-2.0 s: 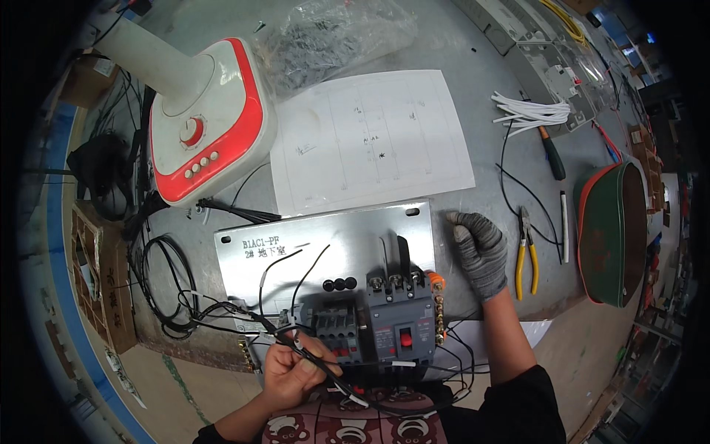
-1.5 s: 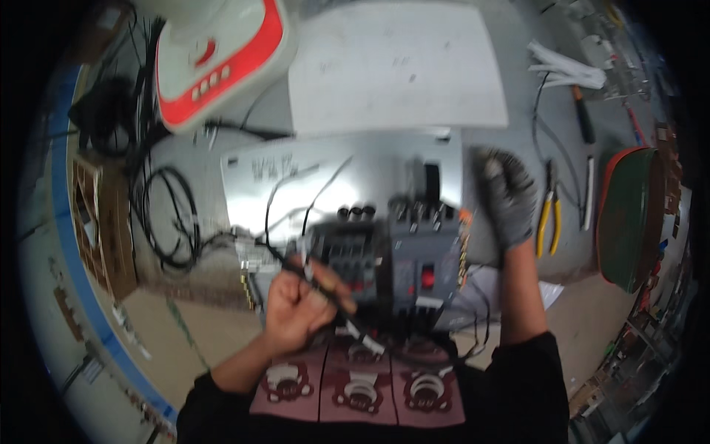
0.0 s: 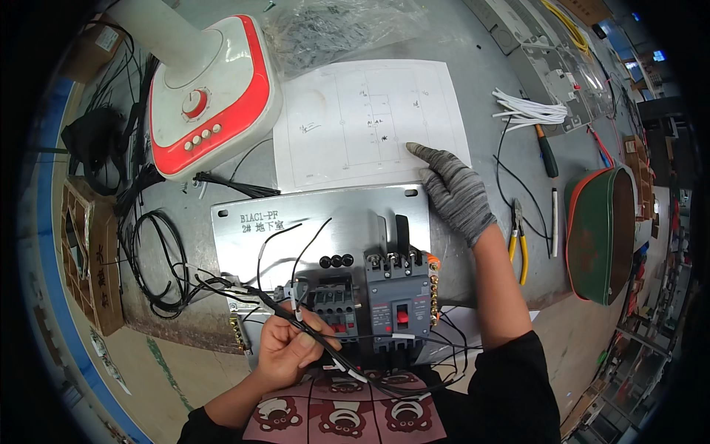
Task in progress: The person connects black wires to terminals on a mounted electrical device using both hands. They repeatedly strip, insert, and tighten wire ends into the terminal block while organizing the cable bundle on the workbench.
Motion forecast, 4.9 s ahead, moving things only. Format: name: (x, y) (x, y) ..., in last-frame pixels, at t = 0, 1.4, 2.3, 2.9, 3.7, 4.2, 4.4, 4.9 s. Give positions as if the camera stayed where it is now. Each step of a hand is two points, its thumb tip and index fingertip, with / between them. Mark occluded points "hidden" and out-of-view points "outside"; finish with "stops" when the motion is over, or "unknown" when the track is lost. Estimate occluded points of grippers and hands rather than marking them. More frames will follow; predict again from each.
black wire bundle with white labels: (295, 321) (309, 327) (309, 315) (311, 321) (309, 319) (311, 324) (313, 328) (315, 332)
left hand: (308, 334)/(315, 329) (304, 303)/(314, 307) (293, 292)/(301, 302) stops
right hand: (429, 171)/(417, 150) (468, 377)/(471, 366) (454, 346)/(462, 339) (449, 356)/(453, 338) (444, 357)/(444, 343) (437, 373)/(442, 359) (439, 379)/(440, 358) (457, 367)/(453, 356)

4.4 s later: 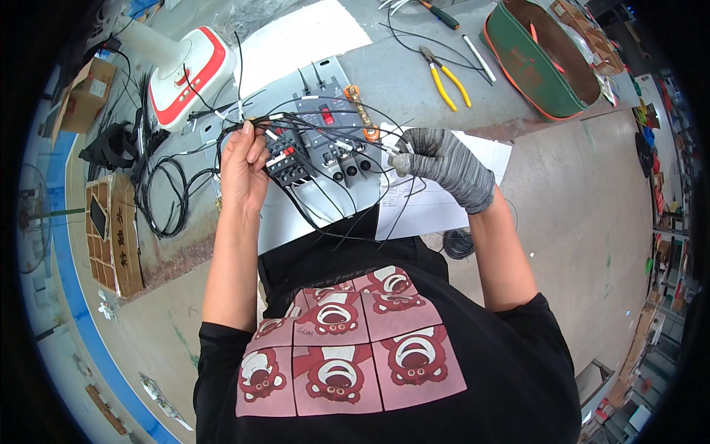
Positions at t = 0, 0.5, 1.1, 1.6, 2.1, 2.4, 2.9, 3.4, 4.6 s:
right hand: (391, 168)/(392, 160) (400, 145)/(399, 148) (400, 135)/(397, 148) (400, 137)/(400, 153) (404, 139)/(400, 151) (403, 141)/(400, 140) (411, 144)/(407, 139) (415, 154)/(406, 144) (395, 160)/(395, 149)

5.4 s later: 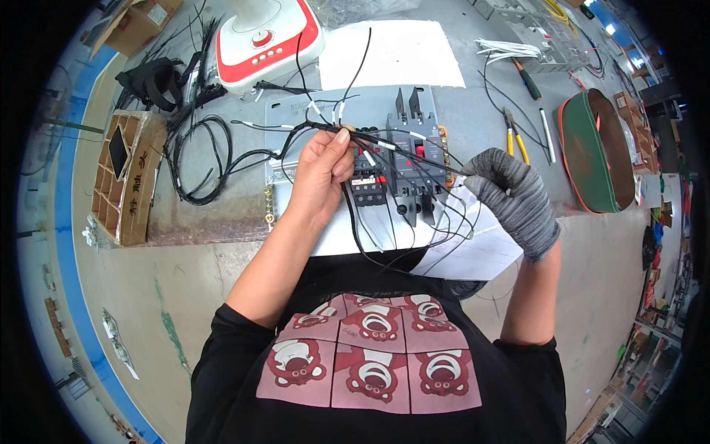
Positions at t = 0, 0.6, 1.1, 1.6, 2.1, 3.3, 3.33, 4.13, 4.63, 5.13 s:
right hand: (476, 176)/(473, 168) (457, 181)/(462, 169) (449, 204)/(447, 192) (456, 157)/(452, 138) (425, 150)/(417, 142) (430, 131)/(409, 118) (429, 136)/(406, 122) (430, 103)/(412, 79) (375, 142)/(373, 132) (371, 119)/(364, 105)

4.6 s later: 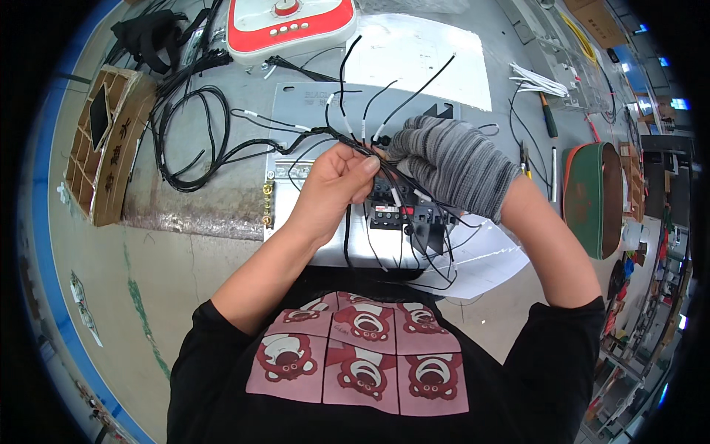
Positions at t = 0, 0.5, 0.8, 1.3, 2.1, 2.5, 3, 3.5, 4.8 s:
black wire bundle with white labels: (375, 157) (374, 155) (374, 157) (372, 158) (352, 183) (352, 186) (356, 170) (368, 171) (374, 185)
left hand: (375, 159)/(372, 168) (375, 158)/(377, 160) (374, 160)/(377, 157) (371, 167)/(367, 182) (345, 198)/(364, 187) (345, 195)/(362, 173) (351, 177)/(364, 180) (367, 174)/(371, 181) (374, 197)/(377, 211)
right hand: (404, 164)/(402, 151) (410, 141)/(406, 124) (398, 161)/(398, 167) (382, 166)/(385, 166) (371, 180)/(369, 179) (371, 180)/(380, 174) (430, 206)/(432, 193) (388, 201)/(392, 194) (387, 194)/(390, 181)

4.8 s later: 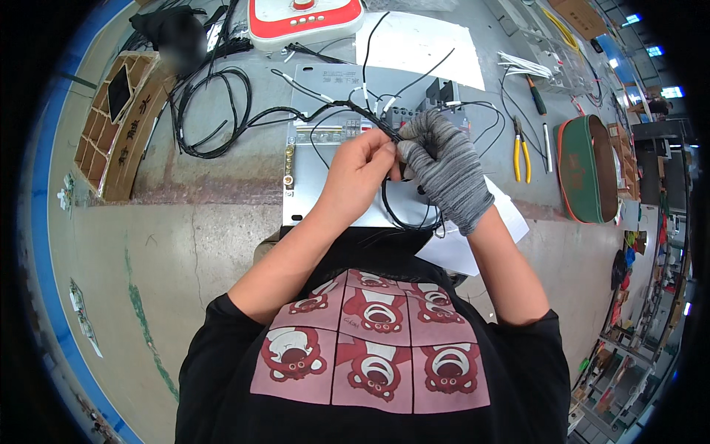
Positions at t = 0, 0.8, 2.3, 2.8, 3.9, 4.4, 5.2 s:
black wire bundle with white labels: (392, 135) (384, 143) (405, 114) (407, 113) (404, 106) (401, 104) (405, 119)
left hand: (393, 145)/(396, 159) (382, 153)/(385, 151) (405, 120)/(402, 132) (407, 119)/(405, 132) (402, 108)/(401, 121) (400, 107)/(396, 119) (404, 122)/(399, 136)
right hand: (404, 144)/(405, 134) (397, 150)/(396, 139) (435, 124)/(424, 111) (436, 105)/(425, 97) (411, 134)/(412, 121) (419, 119)/(412, 127) (424, 140)/(408, 142)

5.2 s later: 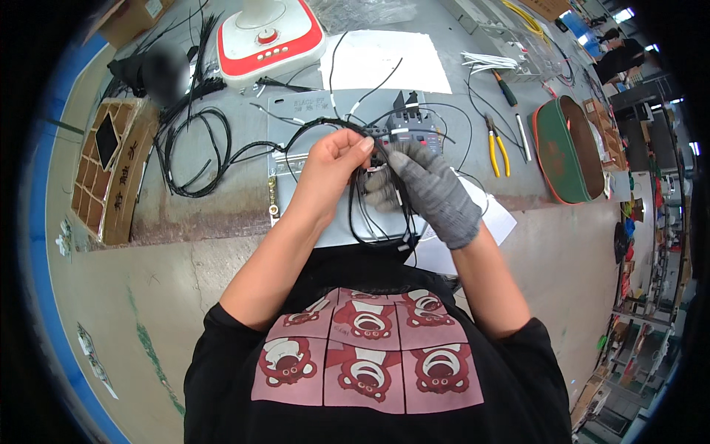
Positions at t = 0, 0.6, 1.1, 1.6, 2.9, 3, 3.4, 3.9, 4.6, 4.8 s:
black wire bundle with white labels: (372, 138) (351, 159) (350, 174) (351, 175) (351, 185) (351, 182) (351, 177) (349, 176) (352, 180) (354, 169)
left hand: (371, 141)/(369, 155) (361, 187)/(353, 199) (350, 199)/(351, 185) (361, 186)/(362, 173) (362, 198)/(365, 187) (364, 198)/(368, 188) (371, 190)/(373, 178) (366, 195)/(366, 181) (359, 190)/(359, 178) (361, 177)/(362, 167)
right hand: (392, 155)/(378, 159) (366, 172)/(368, 175) (365, 186)/(360, 188) (375, 190)/(372, 182) (384, 206)/(378, 184) (386, 203)/(380, 180) (389, 205)/(382, 180) (390, 199)/(386, 180) (392, 203)/(383, 192) (403, 188)/(391, 182)

